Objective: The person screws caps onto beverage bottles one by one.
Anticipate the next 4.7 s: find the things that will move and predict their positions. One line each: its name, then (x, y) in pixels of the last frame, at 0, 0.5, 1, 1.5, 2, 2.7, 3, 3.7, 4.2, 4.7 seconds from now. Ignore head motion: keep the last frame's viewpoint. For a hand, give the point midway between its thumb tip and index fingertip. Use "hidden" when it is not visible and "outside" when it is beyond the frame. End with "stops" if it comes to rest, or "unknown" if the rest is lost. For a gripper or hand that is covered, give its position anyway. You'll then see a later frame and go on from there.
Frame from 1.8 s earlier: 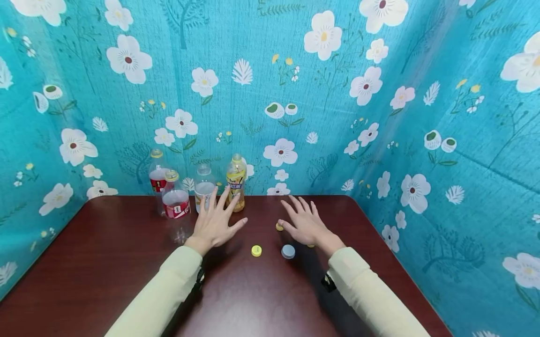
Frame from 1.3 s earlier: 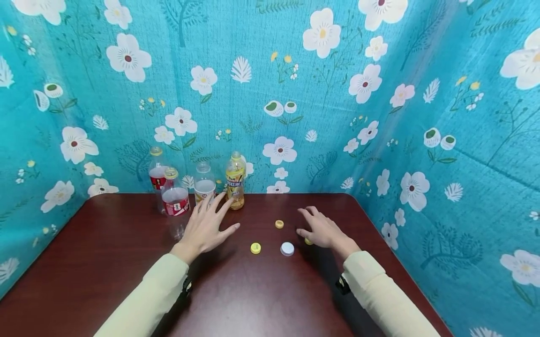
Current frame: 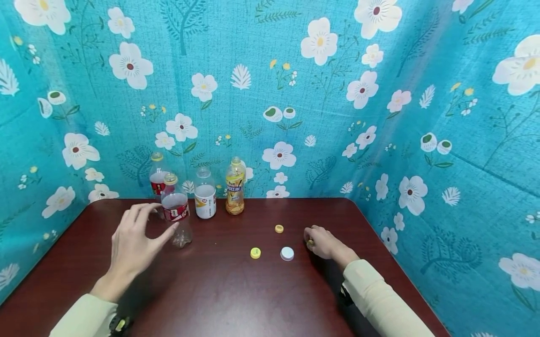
clear bottle with red and white label: (176, 212) (176, 212) (176, 212) (176, 212) (176, 211) (191, 213) (208, 217) (230, 226) (237, 232) (238, 233)
yellow bottle cap: (310, 242) (312, 241) (312, 240) (308, 225) (302, 217) (294, 212) (287, 210) (269, 208) (265, 205) (264, 208)
left hand: (172, 217) (167, 200) (169, 200) (174, 202) (178, 201) (197, 203) (213, 208) (240, 224) (247, 231) (248, 232)
right hand: (312, 244) (313, 245) (312, 242) (309, 228) (303, 218) (296, 216) (288, 213) (270, 212) stops

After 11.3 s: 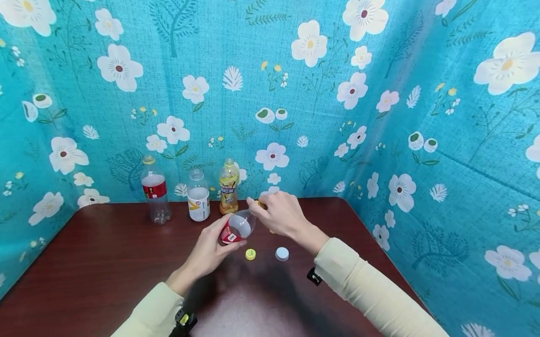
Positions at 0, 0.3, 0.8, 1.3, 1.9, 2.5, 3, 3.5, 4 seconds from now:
clear bottle with red and white label: (235, 231) (235, 233) (231, 233) (229, 230) (193, 218) (149, 213) (119, 216) (114, 217) (112, 216)
yellow bottle cap: (261, 205) (258, 208) (249, 210) (245, 203) (206, 188) (147, 179) (109, 183) (101, 183) (100, 183)
left hand: (246, 230) (245, 232) (243, 231) (242, 227) (203, 212) (153, 206) (120, 207) (109, 207) (147, 192)
right hand: (263, 210) (257, 215) (251, 214) (247, 206) (264, 204) (275, 217) (279, 220) (278, 223) (275, 226)

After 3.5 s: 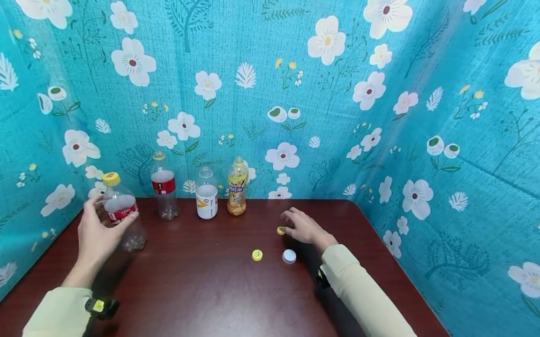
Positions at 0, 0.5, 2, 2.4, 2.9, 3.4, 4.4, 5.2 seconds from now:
clear bottle with red label: (164, 186) (164, 186) (166, 185) (172, 190) (180, 201) (186, 205) (207, 219) (223, 227)
golden yellow bottle cap: (281, 230) (280, 230) (288, 231) (291, 224) (288, 219) (278, 218) (261, 205) (248, 200)
left hand: (119, 203) (157, 189) (168, 172) (175, 176) (185, 187) (192, 193) (219, 208) (237, 223)
right hand: (286, 225) (283, 228) (289, 233) (293, 227) (290, 222) (281, 222) (263, 207) (251, 201)

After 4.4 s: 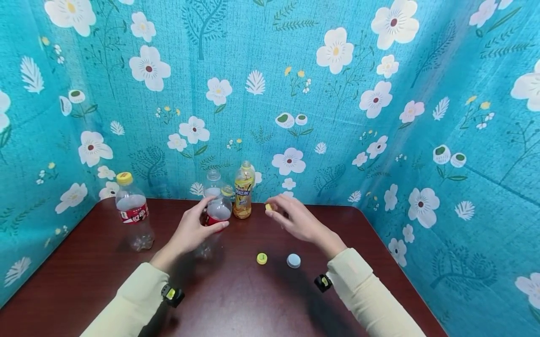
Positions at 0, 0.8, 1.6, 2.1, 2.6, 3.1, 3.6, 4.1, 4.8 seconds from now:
clear bottle with red label: (215, 220) (230, 228) (234, 230) (234, 230) (235, 229) (235, 228) (236, 228) (240, 229) (241, 227)
golden yellow bottle cap: (269, 207) (257, 201) (255, 206) (254, 209) (255, 206) (255, 207) (255, 205) (259, 209) (257, 203)
left hand: (226, 209) (244, 225) (248, 228) (248, 226) (248, 226) (248, 225) (249, 224) (254, 226) (254, 224)
right hand: (270, 210) (259, 204) (259, 210) (258, 206) (260, 210) (262, 205) (257, 206) (263, 206) (256, 206)

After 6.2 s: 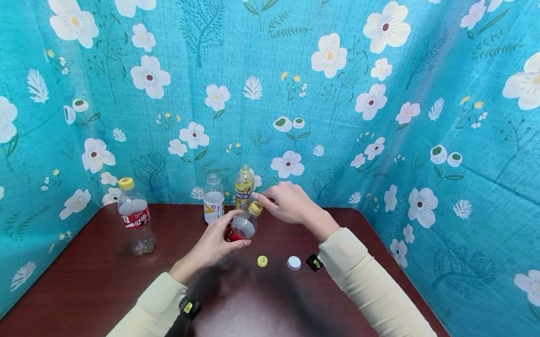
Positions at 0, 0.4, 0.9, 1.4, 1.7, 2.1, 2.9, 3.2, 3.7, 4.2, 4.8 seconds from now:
clear bottle with red label: (240, 230) (241, 230) (240, 231) (239, 231) (237, 230) (238, 231) (236, 231) (236, 231) (236, 229) (236, 230) (218, 216)
golden yellow bottle cap: (256, 208) (256, 208) (256, 208) (253, 207) (252, 208) (253, 208) (250, 208) (250, 208) (247, 204) (247, 202) (225, 186)
left hand: (252, 227) (252, 228) (252, 228) (251, 227) (249, 226) (251, 228) (248, 228) (248, 227) (248, 225) (248, 224) (229, 207)
right hand: (266, 205) (256, 211) (258, 205) (257, 211) (260, 208) (254, 212) (247, 210) (248, 212) (249, 208) (248, 206) (271, 210)

